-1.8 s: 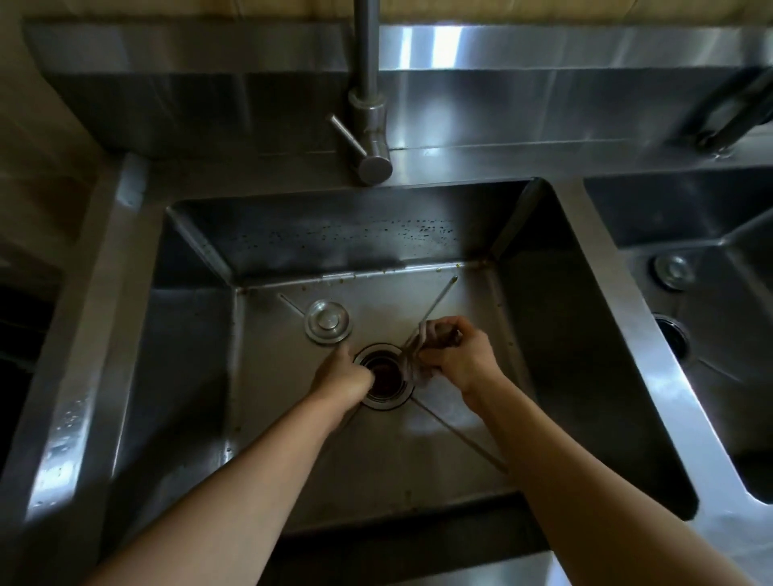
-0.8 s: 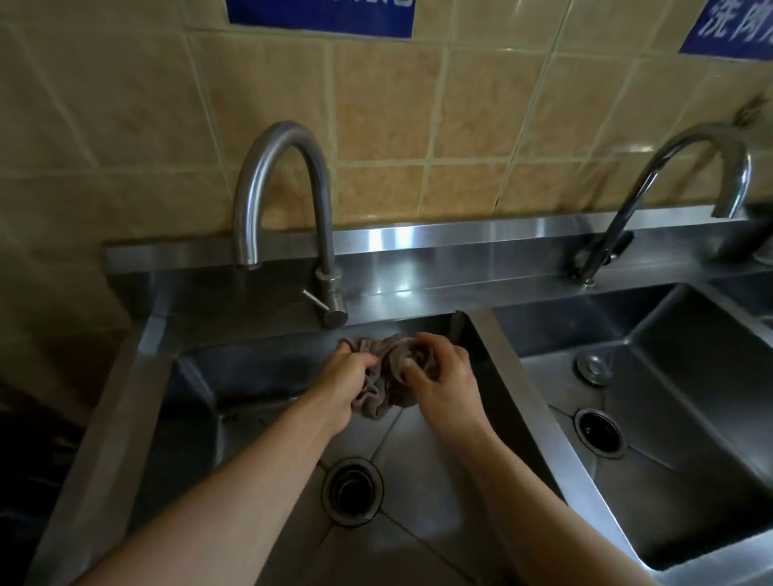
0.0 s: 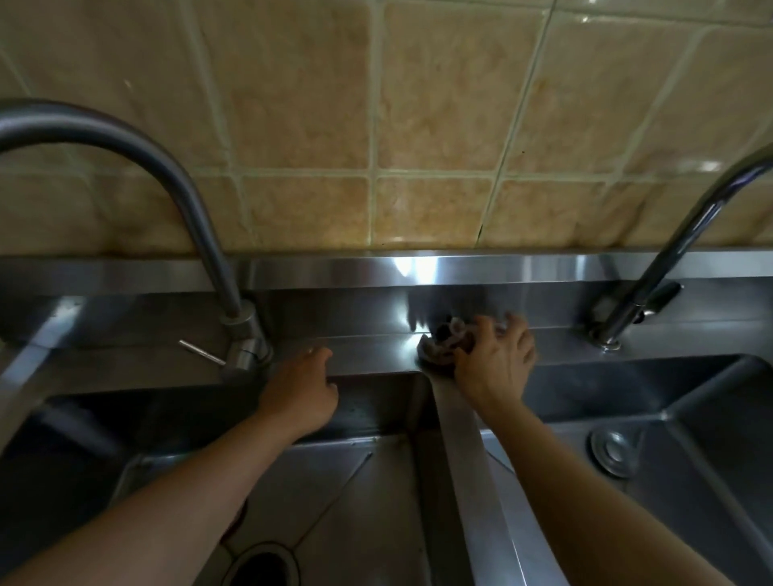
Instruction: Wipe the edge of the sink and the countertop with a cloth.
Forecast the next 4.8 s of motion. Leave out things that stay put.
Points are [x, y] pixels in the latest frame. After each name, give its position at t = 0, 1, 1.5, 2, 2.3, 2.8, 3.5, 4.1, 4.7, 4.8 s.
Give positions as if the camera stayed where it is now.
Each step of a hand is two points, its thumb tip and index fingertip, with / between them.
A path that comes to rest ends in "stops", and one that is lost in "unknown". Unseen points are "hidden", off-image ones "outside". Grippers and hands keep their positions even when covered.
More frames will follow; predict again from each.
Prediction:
gray-brown cleaning cloth: [452, 343] [508, 334] [319, 341] [354, 354] [293, 257] [449, 276] [325, 358] [425, 346] [471, 574] [463, 527]
left hand: [332, 378]/[328, 344] [336, 373]/[349, 353] [267, 412]/[284, 389] [217, 420]/[226, 394] [219, 426]/[230, 397] [280, 405]/[290, 380] [248, 428]/[265, 405] [343, 401]/[361, 352] [423, 433]/[460, 401] [417, 431]/[456, 401]
right hand: [457, 348]/[476, 318] [494, 336]/[521, 327] [281, 376]/[300, 333] [363, 358]/[359, 345] [263, 299]/[257, 252] [442, 293]/[444, 266] [322, 383]/[319, 336] [418, 354]/[430, 327] outside/[471, 517] [438, 558]/[467, 479]

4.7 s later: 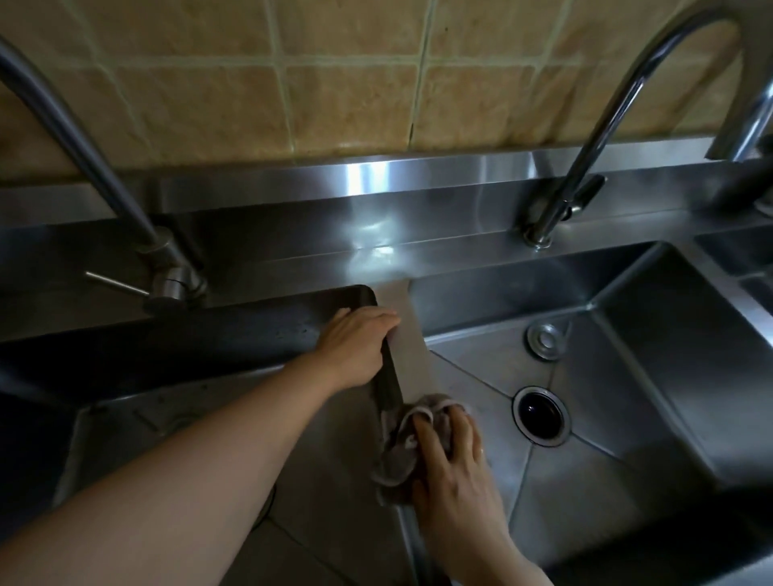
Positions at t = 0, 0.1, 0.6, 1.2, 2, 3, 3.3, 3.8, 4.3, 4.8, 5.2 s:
gray-brown cleaning cloth: [414, 445] [406, 410] [417, 446] outside outside outside outside outside outside outside outside
left hand: [368, 339]/[403, 307] [362, 338]/[399, 307] [392, 358]/[414, 332] [402, 550]/[455, 502] outside outside outside outside outside outside outside
right hand: [394, 469]/[413, 401] [385, 437]/[409, 371] [406, 475]/[419, 406] outside outside outside outside outside outside outside outside

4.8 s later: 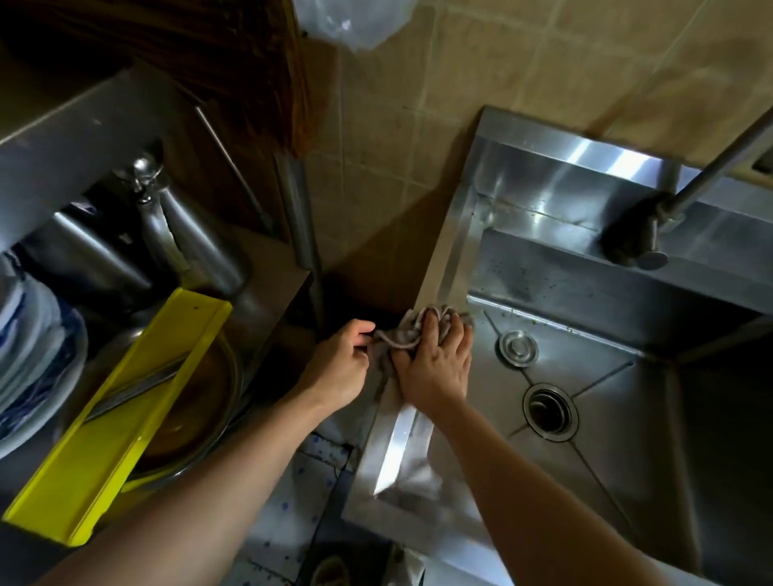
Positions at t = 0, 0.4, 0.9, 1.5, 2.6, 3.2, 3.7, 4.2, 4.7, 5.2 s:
gray-brown cleaning cloth: [414, 333] [439, 260] [438, 270] [464, 204] [466, 202] [504, 133] [559, 145] [614, 195] [519, 175] [561, 205]
left hand: [358, 352]/[372, 324] [418, 339]/[394, 293] [412, 311]/[399, 253] [449, 247]/[446, 203] [439, 220]/[437, 190] [453, 215]/[457, 188] [460, 217]/[468, 202] [450, 215]/[459, 186] [450, 217]/[458, 185] [443, 210]/[448, 183]
right hand: [394, 340]/[433, 305] [431, 258]/[458, 236] [432, 280]/[435, 247] [459, 210]/[460, 187] [473, 210]/[469, 191] [488, 170]/[499, 131] [519, 170]/[550, 142] [612, 209]/[624, 188] [531, 176]/[534, 162] [567, 202]/[592, 202]

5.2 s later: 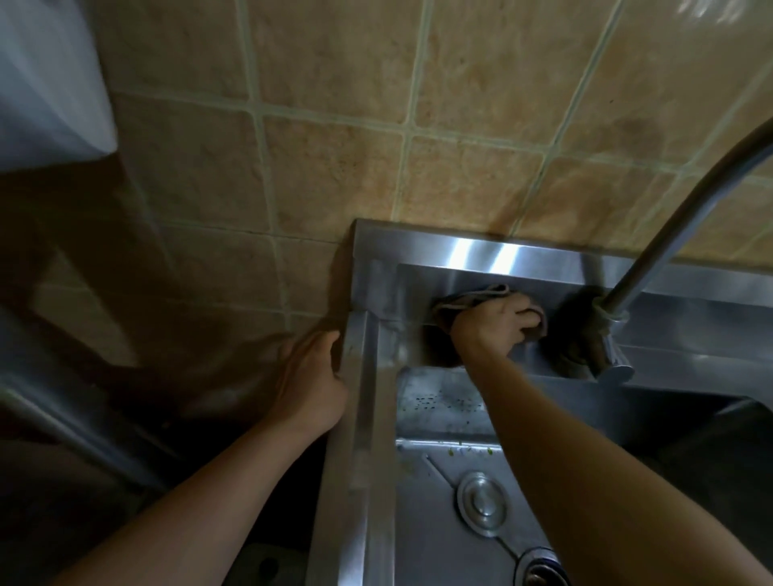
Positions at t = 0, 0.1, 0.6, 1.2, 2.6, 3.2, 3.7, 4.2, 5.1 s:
gray-brown cleaning cloth: [481, 313] [413, 305] [366, 292] [514, 336] [390, 418] [389, 464] [386, 522] [400, 568] [380, 575]
left hand: [331, 362]/[332, 319] [321, 362]/[322, 317] [319, 371]/[320, 325] [349, 381]/[360, 336] [345, 450]/[350, 398] [344, 452]/[350, 402] [347, 450]/[351, 400] [350, 462]/[353, 408] outside/[346, 537]
right hand: [487, 310]/[515, 304] [427, 305]/[449, 297] [366, 303]/[369, 279] [539, 326]/[542, 322] [394, 415]/[396, 386] [385, 480]/[376, 450] [385, 520]/[369, 505] [390, 576]/outside outside/[365, 558]

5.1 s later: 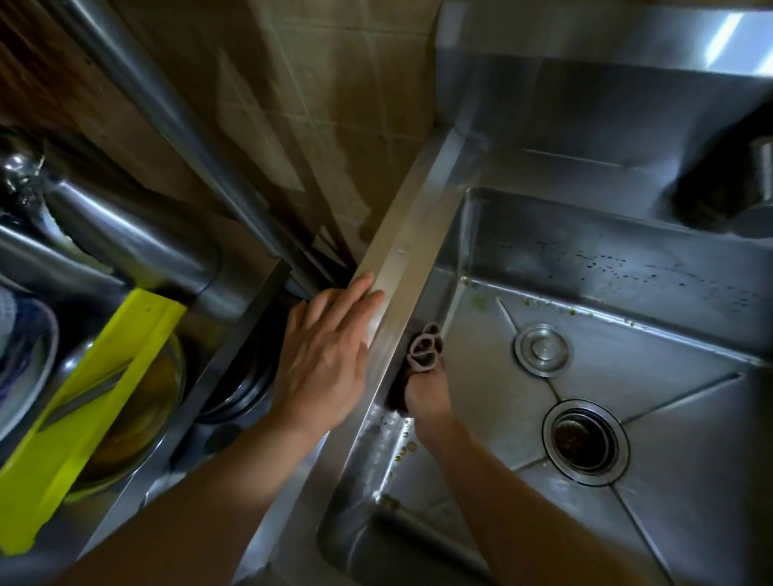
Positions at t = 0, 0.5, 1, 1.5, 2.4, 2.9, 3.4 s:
gray-brown cleaning cloth: [422, 355] [416, 379] [389, 402] [405, 411] [385, 462] [354, 497] [381, 493]
left hand: [361, 336]/[377, 294] [363, 337]/[379, 294] [347, 359]/[367, 312] [333, 406]/[353, 351] [310, 437]/[326, 382] [312, 475]/[322, 414] [304, 486]/[325, 409]
right hand: [409, 364]/[414, 343] [404, 384]/[414, 362] [367, 418]/[377, 381] [387, 421]/[393, 414] [393, 450]/[378, 456] [354, 521]/[334, 525] [387, 506]/[368, 494]

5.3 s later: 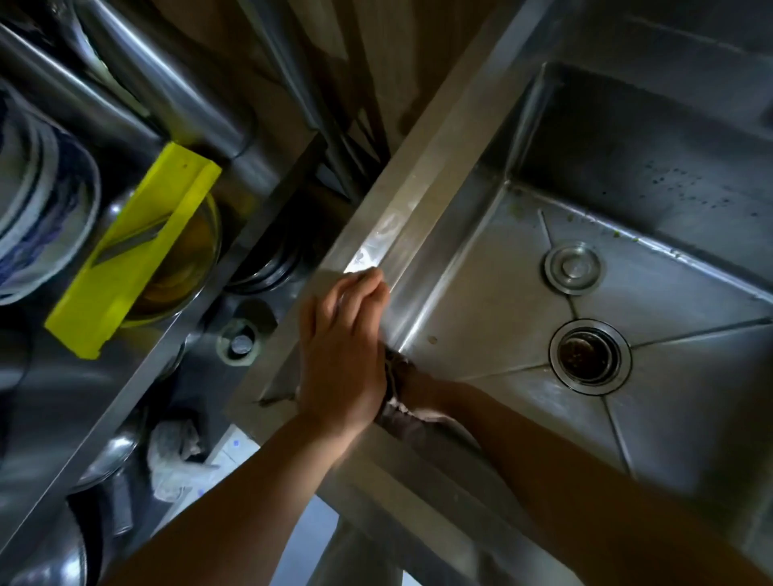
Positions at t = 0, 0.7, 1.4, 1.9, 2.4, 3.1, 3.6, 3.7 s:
gray-brown cleaning cloth: [401, 389] [434, 422] [493, 465] [530, 498] [624, 563] outside outside outside
left hand: [369, 338]/[382, 284] [394, 353]/[407, 307] [511, 418]/[513, 399] [513, 419]/[514, 401] [520, 420]/[523, 404] [678, 563]/[639, 555] [641, 533]/[632, 531] [618, 511]/[616, 510]
right hand: [398, 389]/[395, 365] [424, 428]/[436, 448] [476, 465]/[468, 466] [521, 486]/[532, 525] outside outside outside outside

